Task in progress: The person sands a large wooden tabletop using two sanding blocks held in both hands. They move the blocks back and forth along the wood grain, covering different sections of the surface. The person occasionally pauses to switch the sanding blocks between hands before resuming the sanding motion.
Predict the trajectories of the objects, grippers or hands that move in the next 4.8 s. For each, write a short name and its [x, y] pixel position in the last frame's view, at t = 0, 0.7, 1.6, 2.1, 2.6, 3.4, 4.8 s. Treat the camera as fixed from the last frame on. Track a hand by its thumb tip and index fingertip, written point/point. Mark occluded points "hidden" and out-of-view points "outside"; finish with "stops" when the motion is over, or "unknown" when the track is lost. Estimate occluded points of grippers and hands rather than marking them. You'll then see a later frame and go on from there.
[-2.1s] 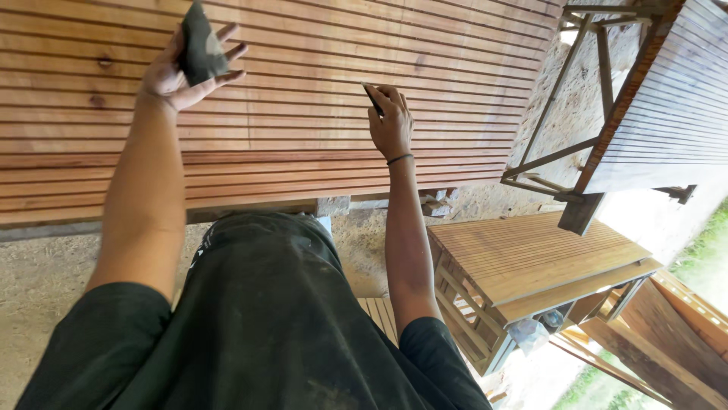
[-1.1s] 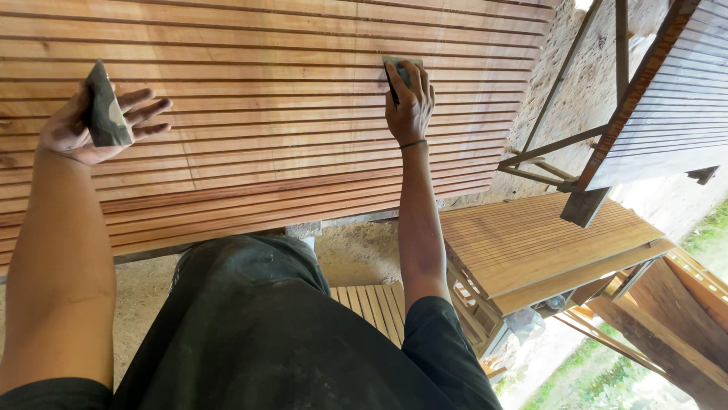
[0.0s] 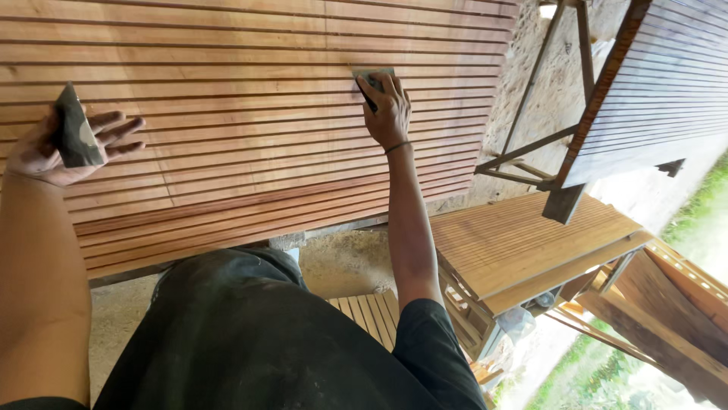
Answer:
wide metal scraper with a blob of putty: [76, 130] [49, 114] [260, 243] outside outside [43, 130] [88, 162]
small metal scraper with black grip: [373, 85] [359, 67] [340, 324] outside outside [349, 173] [368, 103]
left hand: [57, 117]/[94, 130] [10, 144]/[66, 68] [202, 221]/[235, 190] outside/[172, 409] outside outside/[22, 105] [53, 153]/[86, 150]
right hand: [368, 105]/[359, 84] [350, 57]/[361, 58] [350, 327]/[339, 301] outside outside [356, 178]/[343, 154] [356, 122]/[349, 97]

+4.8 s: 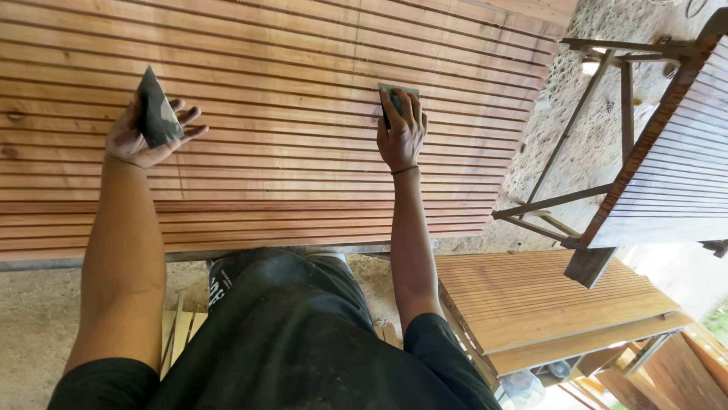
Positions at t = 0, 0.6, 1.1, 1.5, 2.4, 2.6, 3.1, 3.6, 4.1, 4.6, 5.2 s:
wide metal scraper with a blob of putty: [157, 110] [164, 121] [166, 121] [172, 117] [201, 118] [200, 117] [199, 117] [194, 120] [208, 106] [209, 114] [202, 114]
small metal scraper with black grip: [398, 101] [395, 100] [391, 103] [384, 95] [372, 95] [373, 93] [373, 91] [362, 103] [351, 88] [344, 117] [348, 116]
left hand: [133, 97]/[158, 100] [136, 107]/[163, 108] [140, 106]/[172, 107] [146, 103]/[175, 104] [180, 104]/[208, 106] [179, 103]/[208, 105] [175, 103]/[205, 102] [172, 109]/[205, 98] [187, 94]/[219, 87] [187, 96]/[218, 93] [182, 103]/[217, 95]
right hand: [384, 118]/[383, 93] [378, 115]/[379, 89] [389, 114]/[383, 94] [379, 106]/[379, 89] [360, 109]/[356, 85] [359, 107]/[355, 84] [357, 107]/[355, 81] [359, 123]/[351, 101] [350, 98]/[344, 83] [333, 129]/[324, 106] [352, 129]/[340, 112]

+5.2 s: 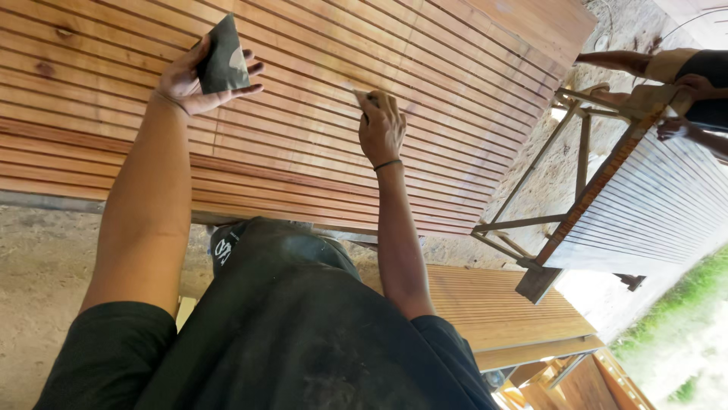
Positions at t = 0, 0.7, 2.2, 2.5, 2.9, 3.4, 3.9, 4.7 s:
wide metal scraper with a blob of putty: [223, 58] [227, 55] [245, 175] [200, 108] outside outside [28, 5] [39, 11]
small metal scraper with black grip: [365, 101] [340, 138] [325, 215] [258, 192] [272, 145] [275, 118] [225, 49] [247, 53]
left hand: [206, 40]/[242, 43] [207, 40]/[237, 43] [237, 169]/[256, 155] [165, 89]/[185, 93] outside outside outside outside
right hand: [366, 115]/[358, 96] [340, 153]/[335, 127] [323, 244]/[296, 223] [277, 218]/[241, 196] [286, 146]/[275, 125] [277, 122]/[272, 97] [217, 67]/[208, 33] [226, 68]/[225, 33]

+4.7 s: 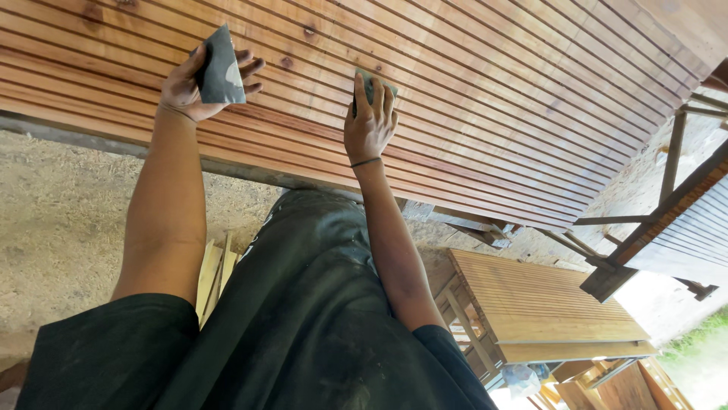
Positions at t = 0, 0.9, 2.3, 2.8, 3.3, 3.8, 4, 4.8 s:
wide metal scraper with a blob of putty: [220, 69] [214, 67] hidden hidden hidden [235, 114] [261, 171] [211, 97]
small metal scraper with black grip: [374, 90] [364, 101] [414, 169] [395, 189] [380, 206] [387, 188] [394, 188] [294, 159]
right hand: [353, 103]/[358, 74] [370, 110]/[362, 84] [426, 173]/[412, 162] [409, 186]/[395, 177] [391, 180]/[377, 174] [391, 169]/[378, 155] [400, 197]/[384, 178] [284, 193]/[264, 161]

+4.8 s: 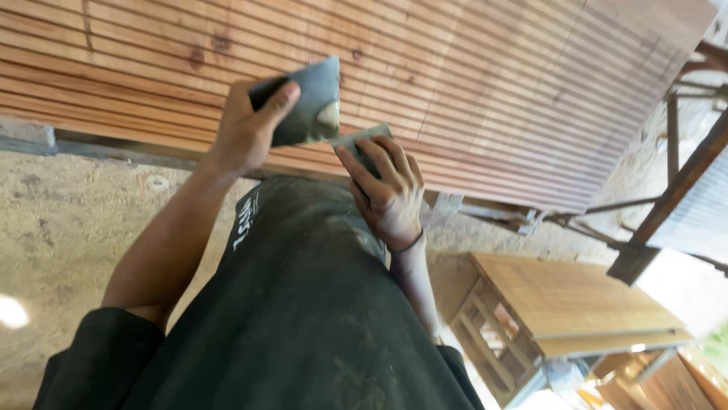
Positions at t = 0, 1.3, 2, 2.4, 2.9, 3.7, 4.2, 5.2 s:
wide metal scraper with a blob of putty: [299, 105] [268, 58] [274, 68] [277, 61] [278, 62] [285, 67] [323, 108] [269, 85]
small metal scraper with black grip: [364, 149] [386, 115] [390, 114] [388, 108] [395, 111] [364, 120] [373, 135] [381, 132]
left hand: [288, 91]/[296, 113] [257, 36]/[282, 42] [263, 47]/[288, 48] [268, 42]/[293, 47] [267, 47]/[294, 51] [272, 45]/[283, 49] [319, 92]/[318, 109] [257, 68]/[274, 67]
right hand: [354, 181]/[342, 150] [378, 127]/[378, 106] [391, 113]/[387, 110] [390, 114]/[384, 108] [394, 109]/[388, 105] [365, 129]/[355, 107] [362, 152]/[352, 131] [379, 138]/[376, 121]

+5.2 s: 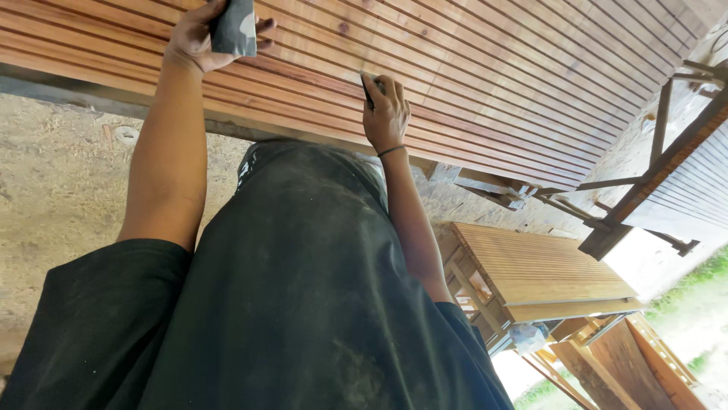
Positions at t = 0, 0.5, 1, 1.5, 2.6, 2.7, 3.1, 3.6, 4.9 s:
wide metal scraper with a blob of putty: [234, 26] [237, 26] [242, 29] [243, 24] [236, 23] [234, 25] [232, 21] [232, 19] [364, 122]
small metal scraper with black grip: [369, 89] [370, 85] [371, 83] [374, 63] [370, 67] [368, 70] [368, 61] [371, 56] [415, 165]
left hand: [218, 3]/[239, 3] outside outside [227, 1]/[254, 1] outside/[248, 1] outside outside outside [369, 103]/[346, 120]
right hand: [366, 95]/[362, 75] [365, 96]/[363, 73] [367, 88]/[363, 69] [384, 67]/[372, 64] [378, 70]/[366, 65] [376, 69]/[365, 64] [375, 62]/[365, 57] [381, 54]/[360, 44] [405, 183]/[393, 163]

